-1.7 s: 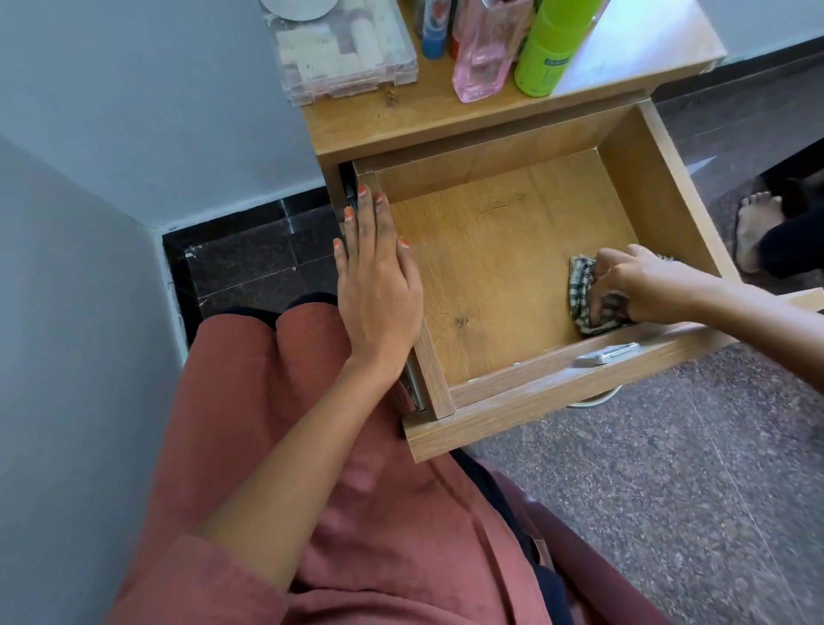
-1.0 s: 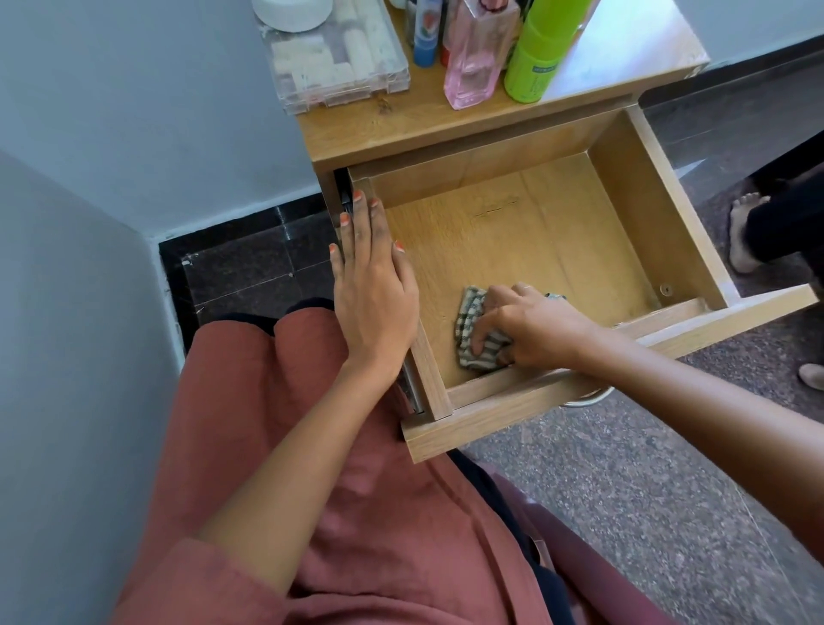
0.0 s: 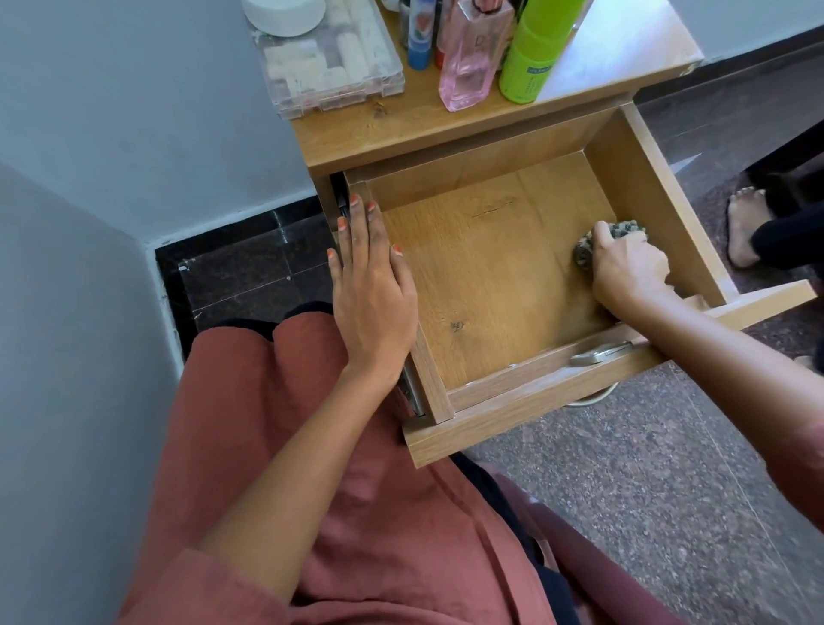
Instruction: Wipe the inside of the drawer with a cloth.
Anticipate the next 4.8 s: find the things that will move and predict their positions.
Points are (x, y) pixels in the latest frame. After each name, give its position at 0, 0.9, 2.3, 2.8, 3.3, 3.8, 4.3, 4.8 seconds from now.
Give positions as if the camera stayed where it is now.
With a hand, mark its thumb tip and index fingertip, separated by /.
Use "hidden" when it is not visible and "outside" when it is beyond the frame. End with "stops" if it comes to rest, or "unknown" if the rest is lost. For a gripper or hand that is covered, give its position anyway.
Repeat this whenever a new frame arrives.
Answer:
checkered cloth: (605, 245) (563, 174) (573, 252) (504, 264) (585, 252) (593, 257) (549, 238) (585, 252)
right hand: (619, 260)/(612, 235) (556, 193)/(550, 156) (584, 256)/(582, 233) (521, 274)/(502, 238) (627, 262)/(630, 247) (637, 288)/(647, 274) (598, 230)/(599, 225) (630, 265)/(636, 259)

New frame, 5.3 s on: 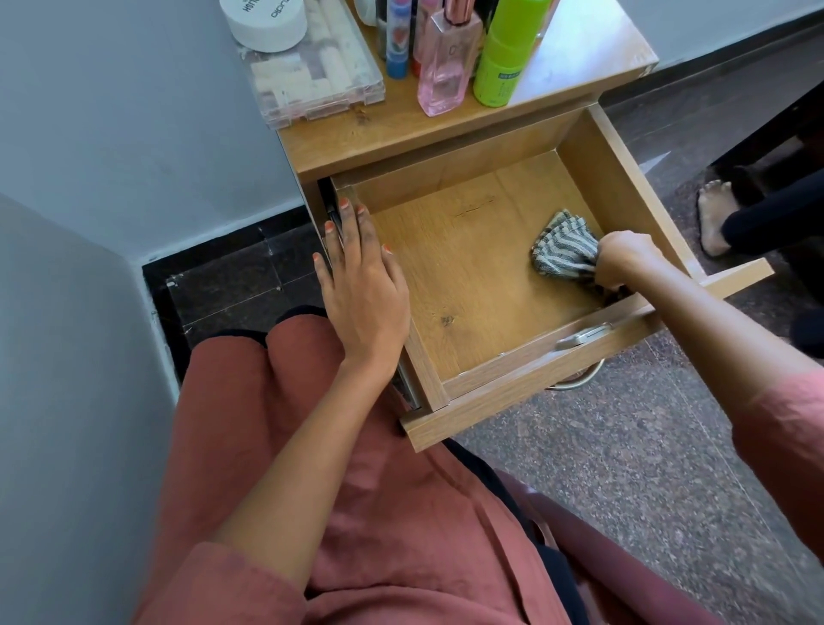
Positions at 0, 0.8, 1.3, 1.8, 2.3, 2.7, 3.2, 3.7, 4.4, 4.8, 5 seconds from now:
checkered cloth: (569, 250) (442, 300) (528, 240) (538, 214) (524, 156) (435, 187) (527, 153) (527, 158) (406, 203) (460, 185) (458, 184)
right hand: (615, 280)/(616, 286) (456, 327)/(463, 308) (526, 276)/(556, 249) (545, 187)/(553, 172) (542, 149)/(541, 135) (451, 176)/(451, 164) (556, 150)/(550, 123) (558, 154)/(555, 137) (405, 192)/(418, 189) (475, 168)/(498, 159) (473, 167)/(497, 148)

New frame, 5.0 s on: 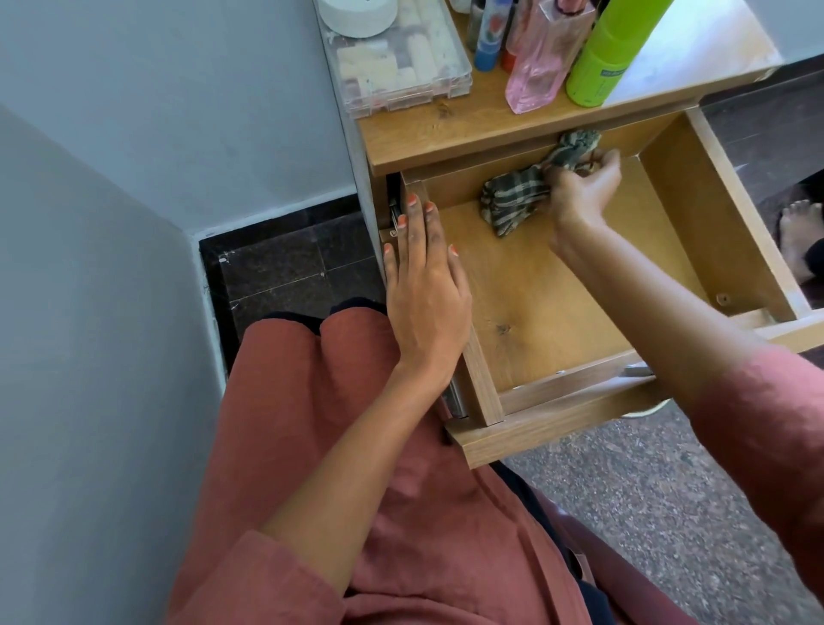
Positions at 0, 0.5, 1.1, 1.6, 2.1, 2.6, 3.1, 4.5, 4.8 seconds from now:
checkered cloth: (530, 187) (450, 190) (488, 175) (474, 185) (501, 176) (594, 161) (464, 206) (454, 252) (478, 319)
right hand: (549, 171)/(578, 152) (464, 203)/(456, 172) (497, 203)/(494, 179) (487, 199)/(481, 166) (516, 192)/(503, 154) (604, 159)/(635, 145) (469, 201)/(485, 184) (442, 224)/(433, 240) (464, 280)/(445, 300)

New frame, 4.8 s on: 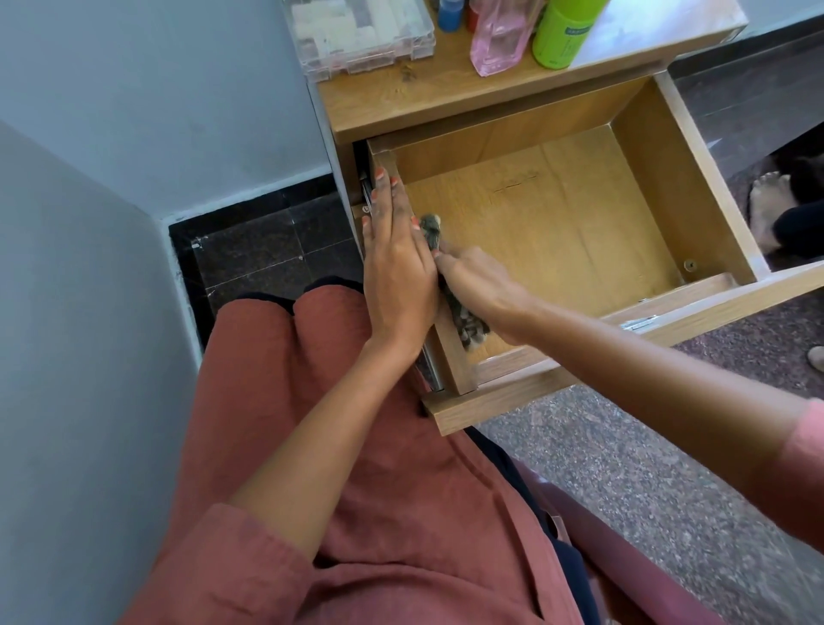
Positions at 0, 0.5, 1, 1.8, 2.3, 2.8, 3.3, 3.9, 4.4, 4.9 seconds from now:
checkered cloth: (451, 290) (447, 265) (435, 244) (478, 338) (562, 312) (496, 331) (544, 316) (600, 301) (591, 302) (646, 276)
left hand: (406, 218)/(390, 173) (410, 216)/(391, 175) (408, 216)/(391, 174) (405, 221)/(388, 175) (407, 221)/(388, 176) (407, 221)/(389, 175) (408, 221)/(390, 176) (425, 221)/(393, 178) stops
right hand: (435, 251)/(418, 273) (425, 209)/(403, 243) (416, 202)/(397, 218) (489, 326)/(483, 345) (580, 310)/(546, 324) (512, 336)/(490, 344) (552, 318)/(542, 323) (629, 289)/(592, 314) (617, 290)/(569, 296) (668, 261)/(661, 261)

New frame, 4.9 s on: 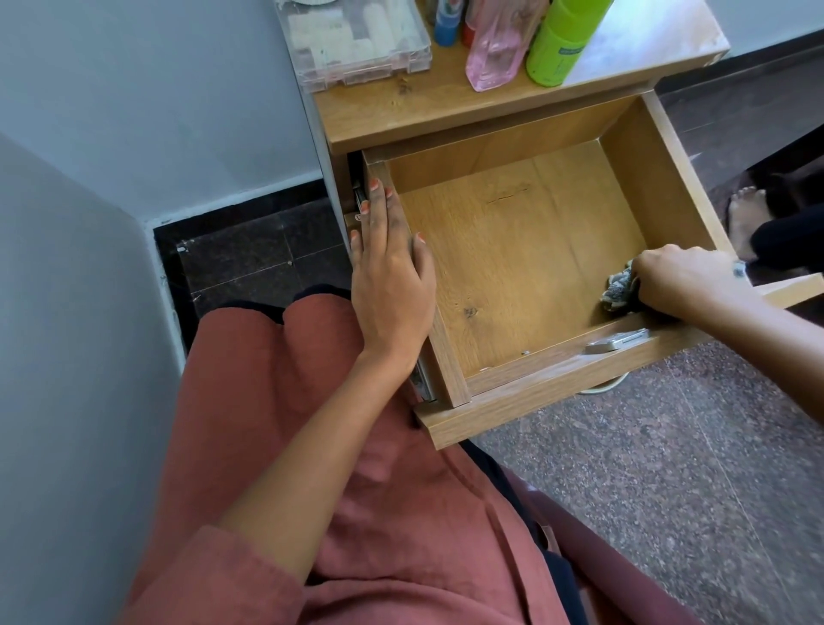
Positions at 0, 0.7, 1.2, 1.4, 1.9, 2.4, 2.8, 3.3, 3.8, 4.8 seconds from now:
checkered cloth: (633, 289) (619, 146) (653, 229) (640, 193) (624, 148) (665, 259) (654, 269) (573, 206) (580, 195) (580, 196)
right hand: (654, 275)/(648, 274) (625, 169)/(613, 150) (642, 237)/(632, 228) (628, 201)/(619, 188) (620, 180)/(610, 168) (654, 275)/(643, 272) (648, 276)/(644, 272) (581, 204)/(567, 184) (575, 189)/(596, 153) (596, 175)/(602, 152)

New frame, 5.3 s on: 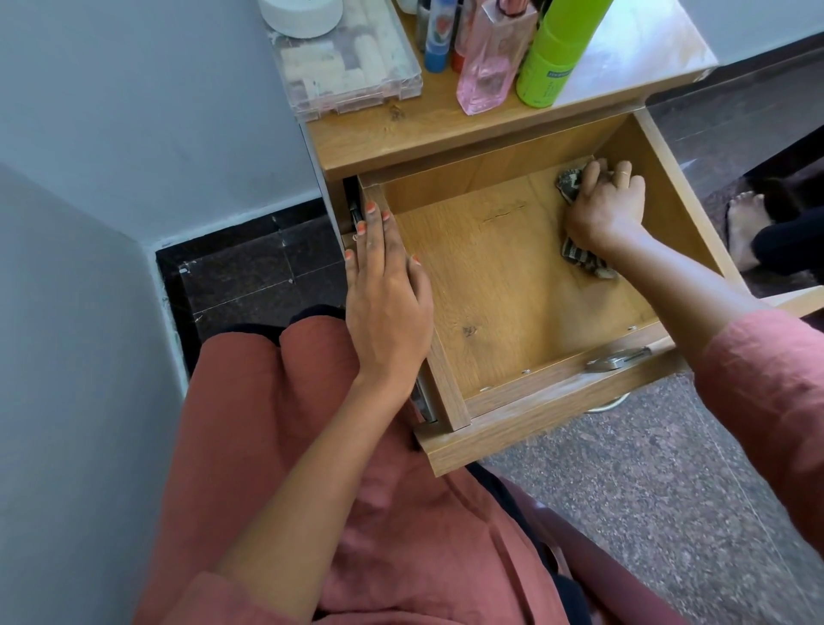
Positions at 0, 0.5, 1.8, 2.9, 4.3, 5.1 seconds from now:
checkered cloth: (582, 219) (579, 213) (555, 220) (448, 257) (493, 286) (513, 289)
right hand: (587, 200)/(596, 168) (589, 195)/(597, 170) (549, 190)/(569, 168) (417, 255)/(414, 216) (465, 351)/(434, 324) (517, 333)/(467, 345)

